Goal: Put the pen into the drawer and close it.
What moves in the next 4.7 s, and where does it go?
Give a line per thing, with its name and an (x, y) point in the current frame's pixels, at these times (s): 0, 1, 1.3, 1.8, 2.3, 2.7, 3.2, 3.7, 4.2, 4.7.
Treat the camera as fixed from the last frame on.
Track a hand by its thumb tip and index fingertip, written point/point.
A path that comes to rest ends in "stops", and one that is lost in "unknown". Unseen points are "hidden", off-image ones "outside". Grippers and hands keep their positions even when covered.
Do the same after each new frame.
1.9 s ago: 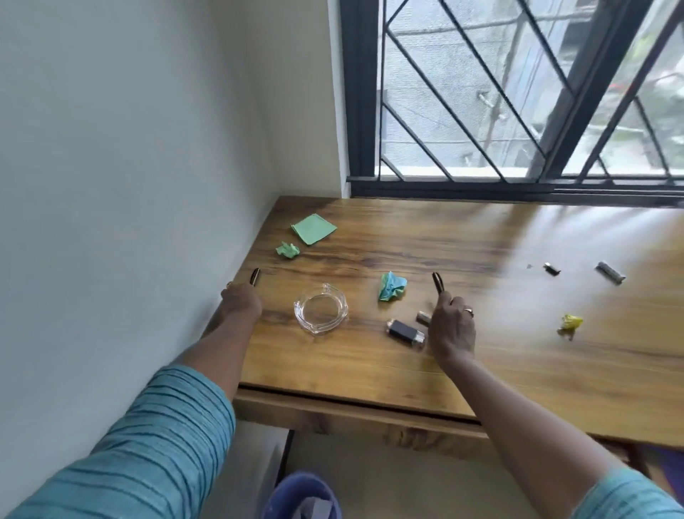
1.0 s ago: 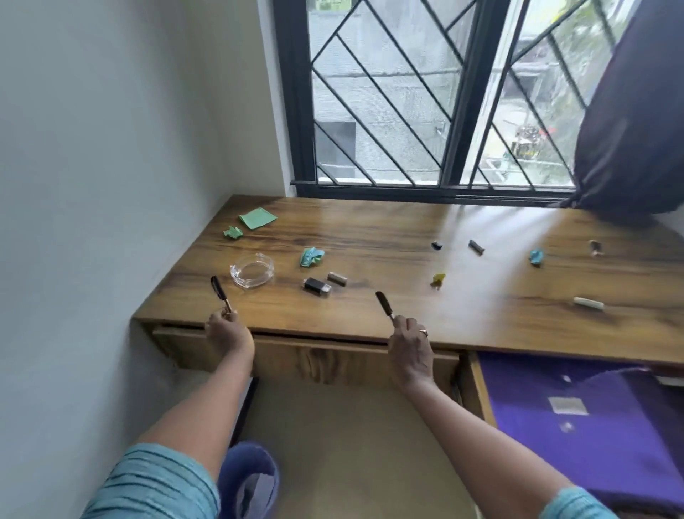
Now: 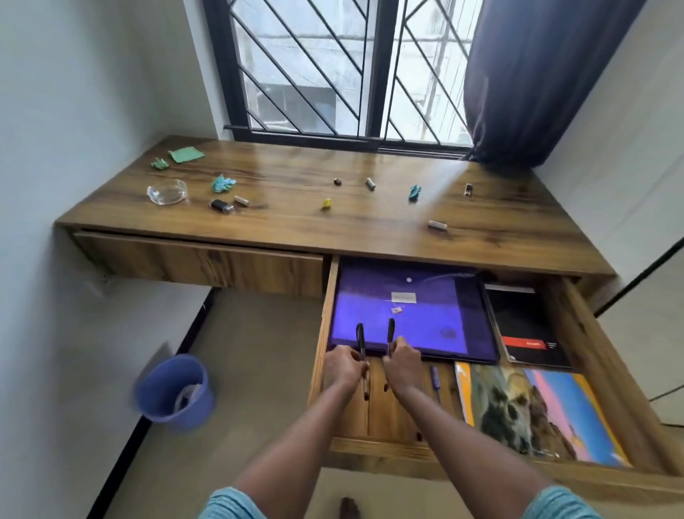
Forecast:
black-capped pen: (363, 358) (389, 387) (381, 412) (381, 412) (381, 412) (381, 412) (381, 412) hidden hidden hidden
black-capped pen: (389, 353) (409, 369) (407, 412) (407, 412) (407, 412) (407, 412) (407, 412) hidden hidden hidden
wooden drawer with folder and books: (470, 369) (470, 369) (470, 369) (470, 376) (468, 353) (466, 320) (466, 293) (457, 287) (460, 281) (461, 282)
left hand: (370, 363)/(364, 362) (356, 381)/(356, 389) (357, 395)/(350, 401) (404, 451)/(404, 442) (401, 402)/(400, 404) (381, 351)/(345, 334) (390, 298)/(390, 300) (399, 272)/(384, 273) (404, 251)/(387, 259) (386, 227)/(368, 222)
right hand: (392, 357)/(392, 352) (393, 380)/(393, 375) (441, 388)/(449, 384) (496, 412)/(504, 433) (505, 416)/(512, 419) (495, 363)/(499, 363) (480, 310)/(503, 307) (468, 278)/(485, 288) (463, 250)/(469, 267) (455, 227)/(450, 224)

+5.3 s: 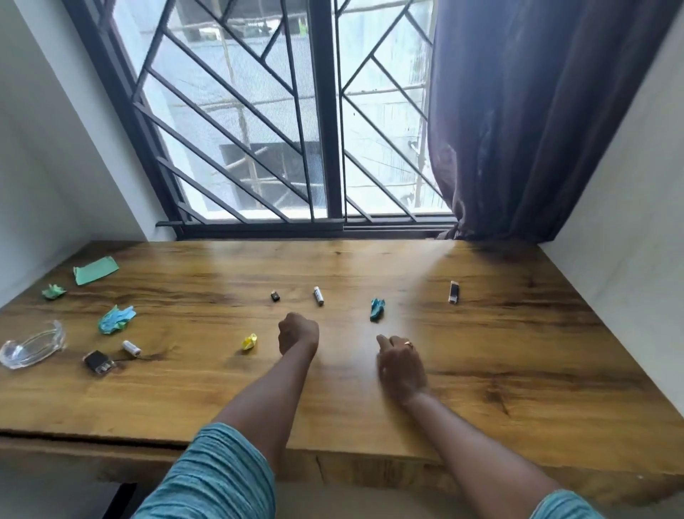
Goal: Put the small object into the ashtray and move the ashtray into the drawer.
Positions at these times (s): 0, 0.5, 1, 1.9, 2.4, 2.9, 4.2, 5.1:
silver AA battery: (377, 324) (357, 288) (308, 279) hidden hidden hidden hidden hidden
silver AA battery: (318, 295) (309, 292) (299, 288) outside hidden hidden hidden hidden
silver AA battery: (131, 348) (131, 348) (131, 348) (58, 333) hidden hidden hidden hidden
left hand: (303, 328)/(300, 328) (327, 286)/(313, 294) (303, 287)/(299, 294) (4, 342)/outside (6, 341)/(14, 344) (6, 336)/(16, 341) outside (8, 414)/outside
right hand: (387, 378)/(380, 358) (367, 303)/(359, 289) (318, 285)/(307, 275) (28, 337)/(25, 328) (39, 324)/(40, 329) (33, 334)/(34, 336) (34, 331)/(34, 336) (54, 383)/(55, 371)

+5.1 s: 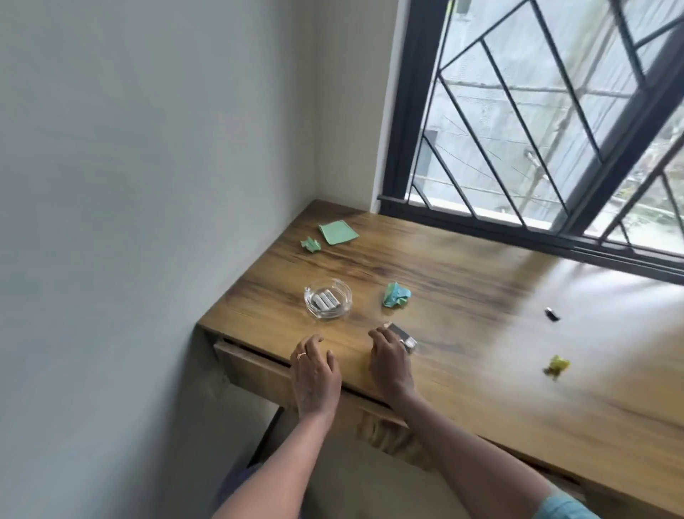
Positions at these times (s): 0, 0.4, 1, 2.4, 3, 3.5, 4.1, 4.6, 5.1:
clear glass ashtray: (328, 299) (328, 299) (328, 299) (328, 299) (328, 299) (328, 299) (320, 309) (333, 400) outside
plain wooden drawer: (369, 423) (369, 423) (375, 426) (348, 499) (331, 493) stops
left hand: (335, 363)/(324, 345) (346, 398)/(320, 396) (355, 433)/(370, 396) outside outside (296, 313)/(290, 306) (303, 293)/(306, 302) (308, 383)/(316, 392) outside
right hand: (381, 347)/(372, 333) (412, 434)/(404, 408) (416, 468)/(406, 436) outside outside (317, 334)/(349, 297) (299, 315)/(336, 280) (303, 423)/(348, 365) outside

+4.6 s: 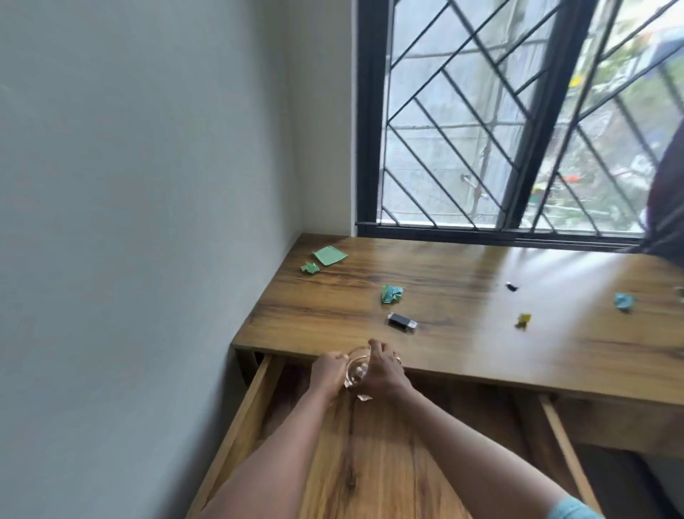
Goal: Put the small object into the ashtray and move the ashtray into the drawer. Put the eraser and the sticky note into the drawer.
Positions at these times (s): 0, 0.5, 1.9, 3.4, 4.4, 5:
clear glass ashtray: (363, 371) outside outside hidden hidden hidden
wide black USB drive: (402, 322) (402, 322) (402, 322) (402, 322) (402, 322) (415, 333)
slim black USB drive: (679, 293) (679, 293) (679, 293) (679, 293) hidden (534, 264)
left hand: (345, 356)/(350, 366) (421, 512)/outside outside outside (634, 295)/(616, 291) (422, 308)/(396, 314)
right hand: (346, 388)/(369, 341) outside/(452, 483) outside outside (636, 267)/(619, 266) (542, 274)/(533, 271)

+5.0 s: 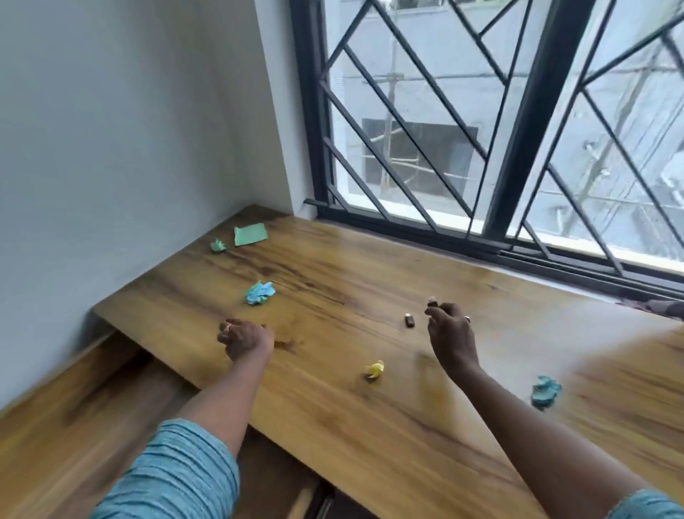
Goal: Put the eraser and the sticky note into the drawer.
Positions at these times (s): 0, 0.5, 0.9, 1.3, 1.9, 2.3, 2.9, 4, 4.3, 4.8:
wide black USB drive: (230, 352) (220, 370) (210, 387) outside outside outside outside outside stops
slim black USB drive: (433, 305) (420, 345) (397, 430) outside outside outside outside stops
left hand: (263, 325)/(231, 324) (240, 335)/(229, 337) (217, 399)/(198, 392) outside outside outside outside outside/(326, 486) (363, 410)/(360, 389) (380, 322)/(378, 314)
right hand: (438, 322)/(432, 313) (426, 375)/(418, 361) (399, 456)/(381, 421) outside/(233, 503) outside outside outside outside (430, 447)/(433, 434) (415, 329)/(411, 322)

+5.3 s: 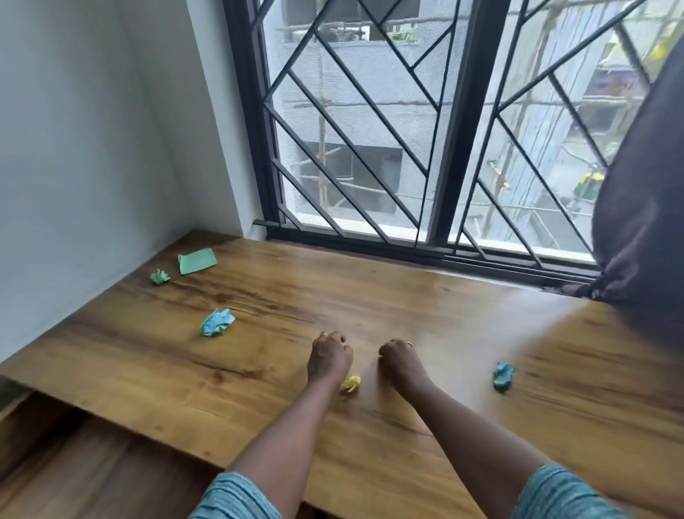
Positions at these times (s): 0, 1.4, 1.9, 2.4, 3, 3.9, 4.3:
left hand: (344, 342)/(341, 336) outside outside outside (81, 335)/(91, 324) (184, 257)/(187, 258) (171, 259)/(178, 257)
right hand: (393, 352)/(384, 352) outside outside outside (124, 338)/(143, 326) (176, 281)/(207, 266) (185, 271)/(212, 271)

